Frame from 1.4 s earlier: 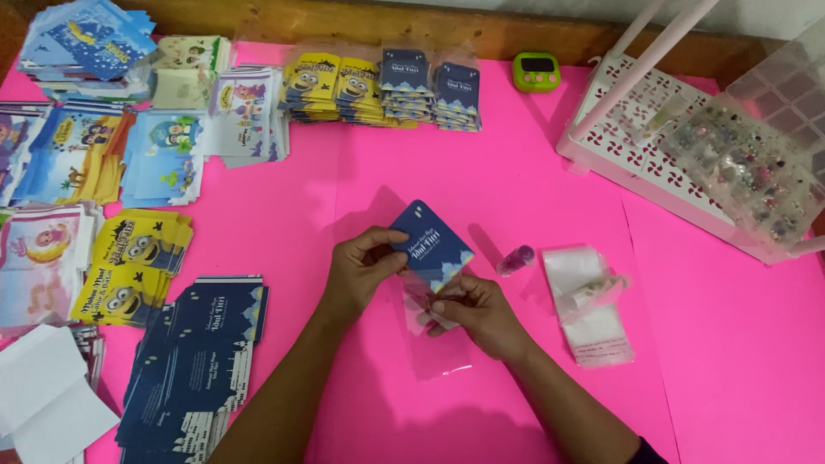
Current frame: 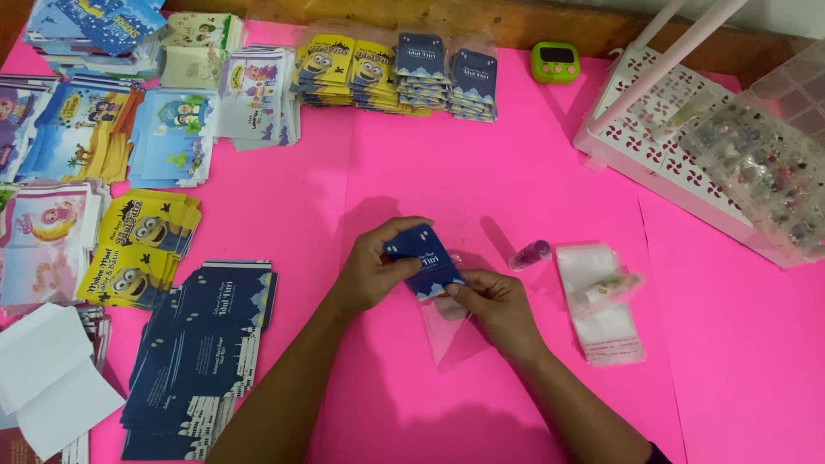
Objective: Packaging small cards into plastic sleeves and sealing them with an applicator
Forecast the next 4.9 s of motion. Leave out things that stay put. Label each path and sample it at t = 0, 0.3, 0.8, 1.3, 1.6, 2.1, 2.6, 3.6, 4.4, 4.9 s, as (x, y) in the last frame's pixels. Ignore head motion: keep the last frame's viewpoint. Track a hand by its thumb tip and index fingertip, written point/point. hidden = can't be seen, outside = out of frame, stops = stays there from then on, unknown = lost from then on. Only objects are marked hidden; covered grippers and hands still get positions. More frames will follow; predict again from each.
navy blue Idul Fitri cards: (424, 260) (435, 258) (453, 269) (455, 280) (456, 291) (455, 300) (455, 293) (444, 267) (442, 275) (438, 271)
clear plastic sleeve: (446, 307) (449, 307) (455, 296) (457, 293) (457, 293) (456, 295) (455, 281) (440, 254) stops
left hand: (420, 266)/(427, 223) (419, 250)/(423, 211) (425, 246)/(431, 231) (430, 253)/(437, 243) (434, 269)/(440, 247) (436, 270)/(437, 261) (435, 261)/(438, 253) (422, 240)/(426, 231) (429, 254)/(432, 241) (425, 247)/(426, 236)
right hand: (449, 287)/(445, 280) (453, 283)/(451, 274) (447, 302)/(449, 265) (448, 291)/(466, 233) (450, 291)/(467, 247) (449, 293)/(468, 261) (452, 292)/(461, 248) (451, 288)/(447, 262) (448, 290)/(445, 275) (455, 288)/(447, 277)

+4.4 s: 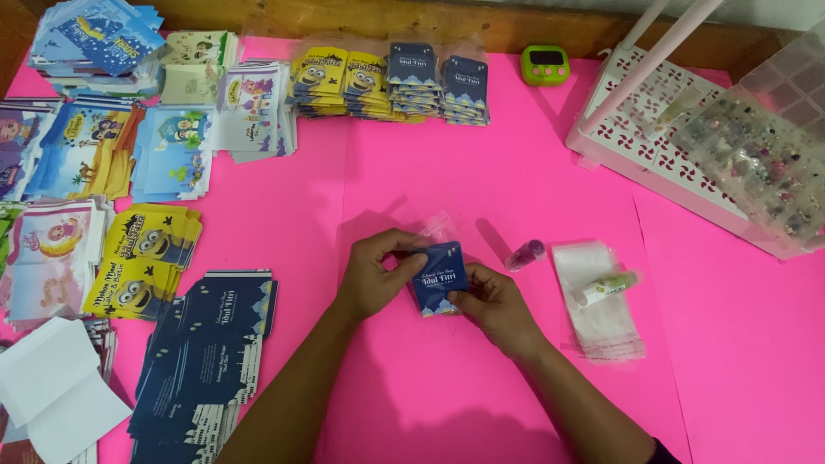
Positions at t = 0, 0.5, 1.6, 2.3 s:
navy blue Idul Fitri cards: (437, 278) (433, 274) (432, 265) (431, 262)
clear plastic sleeve: (434, 266) (432, 263) (435, 251) (433, 246)
left hand: (424, 258)/(426, 245) (419, 252)/(420, 241) (404, 241)/(392, 204) (405, 244)/(391, 207)

